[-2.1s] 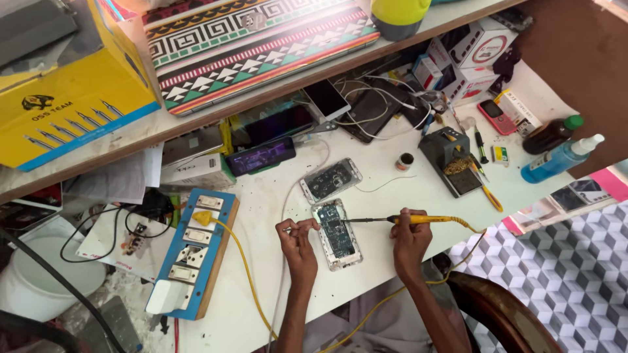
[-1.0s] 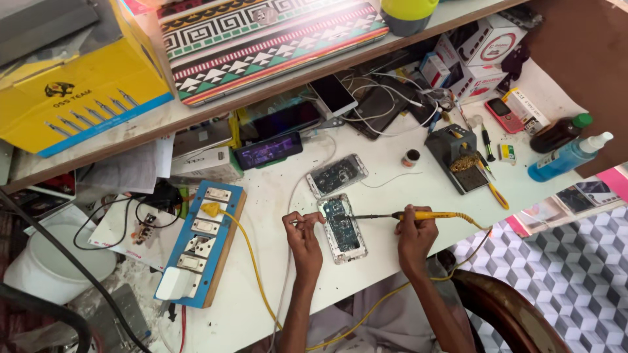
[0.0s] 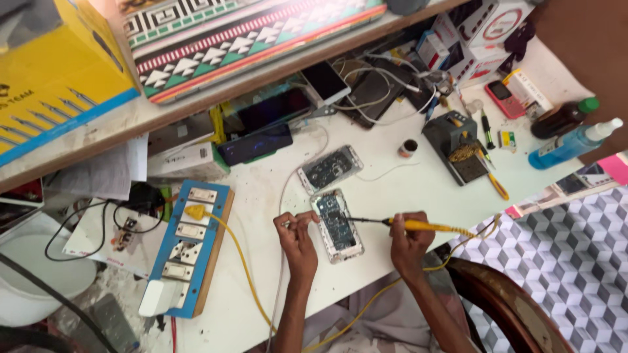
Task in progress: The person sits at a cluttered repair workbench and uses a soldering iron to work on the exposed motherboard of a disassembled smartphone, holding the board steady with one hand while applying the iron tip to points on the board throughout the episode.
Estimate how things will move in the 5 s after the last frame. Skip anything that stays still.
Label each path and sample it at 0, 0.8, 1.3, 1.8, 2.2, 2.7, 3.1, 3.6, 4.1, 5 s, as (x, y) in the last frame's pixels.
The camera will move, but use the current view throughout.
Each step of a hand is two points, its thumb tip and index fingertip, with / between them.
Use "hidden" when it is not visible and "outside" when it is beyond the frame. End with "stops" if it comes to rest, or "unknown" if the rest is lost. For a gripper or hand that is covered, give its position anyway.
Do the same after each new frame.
yellow soldering iron: (404, 225) (404, 222) (411, 208) (412, 208) (410, 208) stops
right hand: (397, 215)/(399, 220) (399, 211)/(399, 216) (406, 198)/(403, 206) (407, 198)/(403, 206) (407, 197)/(404, 208) (407, 197)/(403, 207) (407, 198)/(404, 207) (405, 196)/(403, 206) stops

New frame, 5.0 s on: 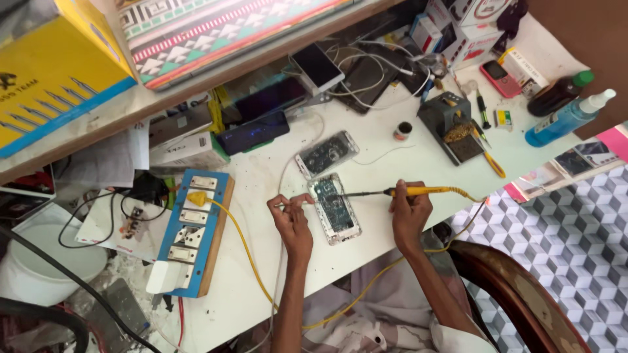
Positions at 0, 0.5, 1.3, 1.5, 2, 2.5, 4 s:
yellow soldering iron: (405, 191) (407, 191) (404, 190) (404, 189) (405, 190) (405, 193) (390, 217)
left hand: (296, 201)/(290, 204) (297, 200)/(290, 203) (299, 198)/(284, 185) (302, 197)/(290, 186) (295, 200)/(284, 190) (298, 201)/(289, 194) (302, 198)/(295, 203)
right hand: (400, 182)/(398, 191) (403, 182)/(400, 191) (400, 180)/(397, 189) (399, 180)/(395, 188) (400, 181)/(396, 190) (399, 182)/(397, 192) (371, 208)/(377, 208)

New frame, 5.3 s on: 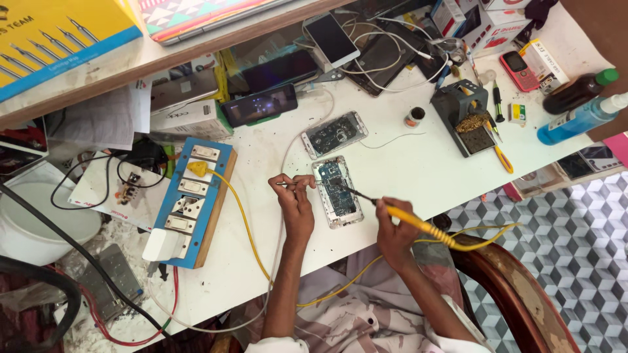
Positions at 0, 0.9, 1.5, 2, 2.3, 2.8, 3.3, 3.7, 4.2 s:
yellow soldering iron: (396, 212) (406, 185) (409, 165) (408, 163) (408, 159) (403, 158) (400, 156) (405, 156) (407, 156)
right hand: (381, 200)/(386, 198) (394, 183)/(400, 177) (410, 151)/(400, 160) (408, 149)/(399, 157) (407, 144)/(399, 154) (400, 145)/(394, 155) (396, 143)/(391, 152) (403, 141)/(396, 151) (404, 138)/(397, 148)

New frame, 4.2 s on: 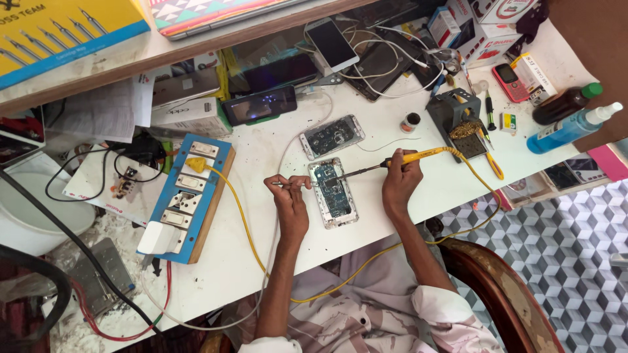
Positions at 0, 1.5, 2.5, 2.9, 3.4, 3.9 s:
yellow soldering iron: (401, 160) (404, 172) (398, 168) (399, 168) (401, 170) (405, 173)
right hand: (400, 143)/(392, 152) (403, 160)/(397, 166) (394, 154)/(388, 167) (394, 155)/(388, 165) (398, 159)/(392, 168) (403, 161)/(397, 171)

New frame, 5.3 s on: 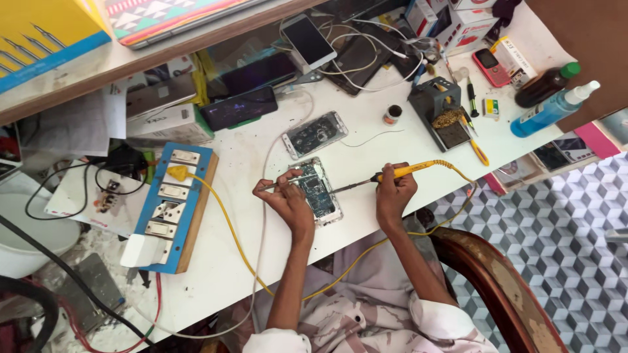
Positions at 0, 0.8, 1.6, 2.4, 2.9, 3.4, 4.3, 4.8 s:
yellow soldering iron: (394, 174) (398, 181) (402, 180) (405, 181) (398, 170) (391, 172) stops
right hand: (387, 160)/(383, 170) (394, 168)/(391, 178) (399, 165)/(396, 177) (402, 166)/(400, 177) (398, 157)/(391, 167) (386, 160)/(384, 170) (391, 161)/(385, 168) (385, 162)/(382, 171)

